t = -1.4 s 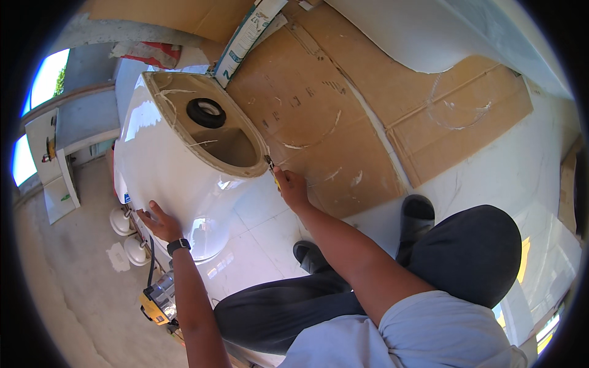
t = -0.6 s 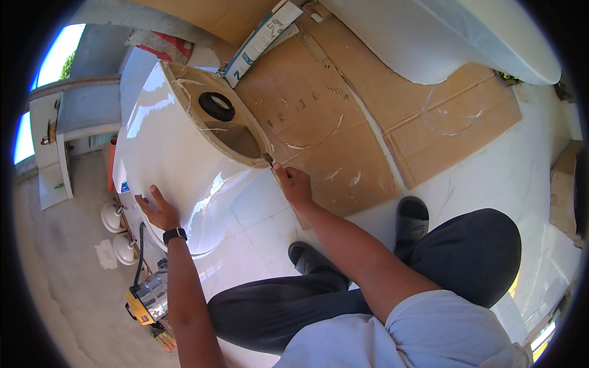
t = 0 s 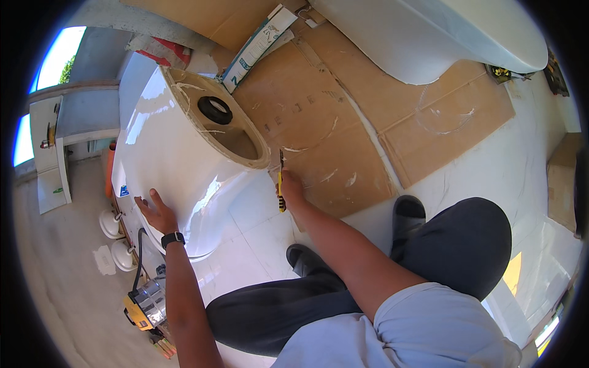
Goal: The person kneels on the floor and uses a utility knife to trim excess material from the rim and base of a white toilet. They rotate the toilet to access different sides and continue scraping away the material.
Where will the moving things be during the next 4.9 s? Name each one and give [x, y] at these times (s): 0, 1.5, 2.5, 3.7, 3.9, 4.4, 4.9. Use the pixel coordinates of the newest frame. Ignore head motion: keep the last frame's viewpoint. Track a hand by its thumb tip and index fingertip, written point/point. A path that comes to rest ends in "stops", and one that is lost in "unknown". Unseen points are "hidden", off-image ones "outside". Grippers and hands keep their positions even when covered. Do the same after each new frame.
yellow and black utility knife: [281, 184] [267, 179] [284, 182] [289, 138] [288, 141] stops
right hand: [284, 166]/[279, 178] [272, 159]/[264, 174] [287, 163]/[279, 174] [290, 143]/[288, 138] [289, 145]/[287, 140] [292, 148]/[292, 141] [290, 151]/[288, 142]

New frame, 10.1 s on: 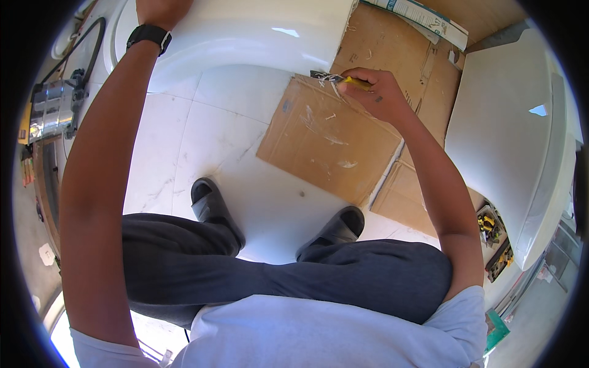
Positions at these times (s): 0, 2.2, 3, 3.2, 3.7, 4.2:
yellow and black utility knife: [352, 82] [350, 71] [354, 67] [352, 64] [352, 62] [363, 49]
right hand: [341, 88]/[342, 82] [344, 79]/[342, 74] [346, 74]/[345, 70] [345, 73]/[343, 68] [344, 68]/[341, 68] [353, 53]/[351, 50]

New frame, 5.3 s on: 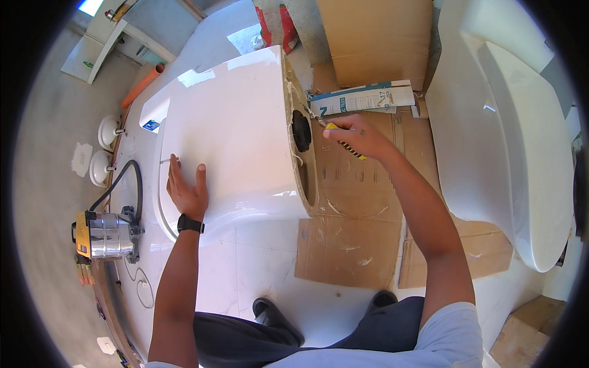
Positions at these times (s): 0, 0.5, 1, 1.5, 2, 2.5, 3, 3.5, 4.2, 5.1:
yellow and black utility knife: [337, 135] [347, 136] [386, 185] [335, 241] [313, 242] [303, 248] [295, 256] [296, 253] [270, 249] [273, 246]
cigarette: [166, 161] [166, 161] [167, 159] [192, 93] [200, 93] [211, 92] [204, 97] [201, 84] [211, 59] [216, 58]
left hand: [201, 165]/[173, 154] [202, 166]/[174, 154] [203, 165]/[175, 152] [233, 101]/[201, 89] [243, 105]/[210, 87] [248, 121]/[218, 89] [243, 119]/[210, 97] [239, 104]/[206, 85] [249, 68]/[214, 61] [251, 65]/[216, 62]
right hand: [323, 134]/[323, 131] [346, 116]/[339, 128] [384, 188]/[391, 193] [333, 220]/[329, 230] [317, 216]/[307, 227] [312, 220]/[300, 232] [308, 235]/[295, 246] [304, 233]/[295, 244] [295, 229]/[278, 237] [295, 229]/[282, 236]

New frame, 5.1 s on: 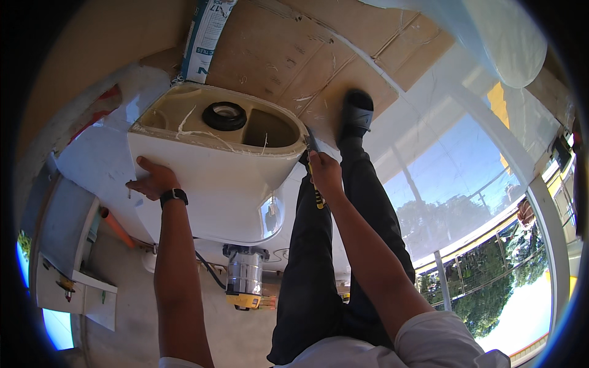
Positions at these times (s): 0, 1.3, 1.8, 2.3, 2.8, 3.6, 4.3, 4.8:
yellow and black utility knife: [314, 177] [318, 182] [316, 181] [300, 194] [302, 191] [289, 196] [289, 193] [303, 190]
right hand: [310, 155]/[308, 163] [305, 158]/[311, 170] [301, 155]/[308, 170] [294, 165]/[302, 177] [296, 164]/[301, 178] [286, 164]/[293, 178] [279, 164]/[289, 177] [287, 163]/[295, 174]

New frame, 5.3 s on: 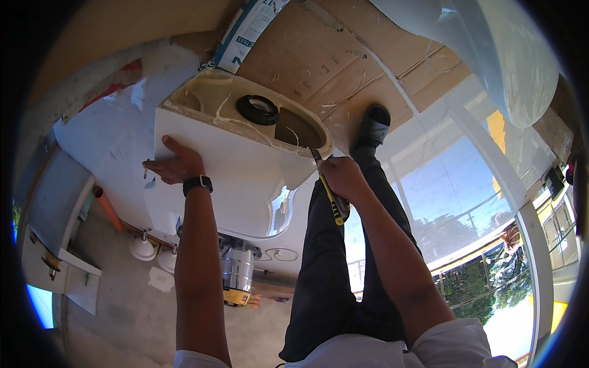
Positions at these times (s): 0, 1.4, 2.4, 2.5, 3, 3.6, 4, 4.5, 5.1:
yellow and black utility knife: [328, 189] [298, 183] [271, 180] [274, 181] [293, 185] [301, 190] [310, 190] [285, 186] [314, 190]
right hand: [314, 162]/[319, 174] [290, 153]/[295, 165] [267, 151]/[277, 164] [265, 151]/[275, 163] [284, 154]/[292, 171] [295, 158]/[302, 174] [306, 159]/[311, 174] [290, 161]/[296, 174] [309, 160]/[313, 174]

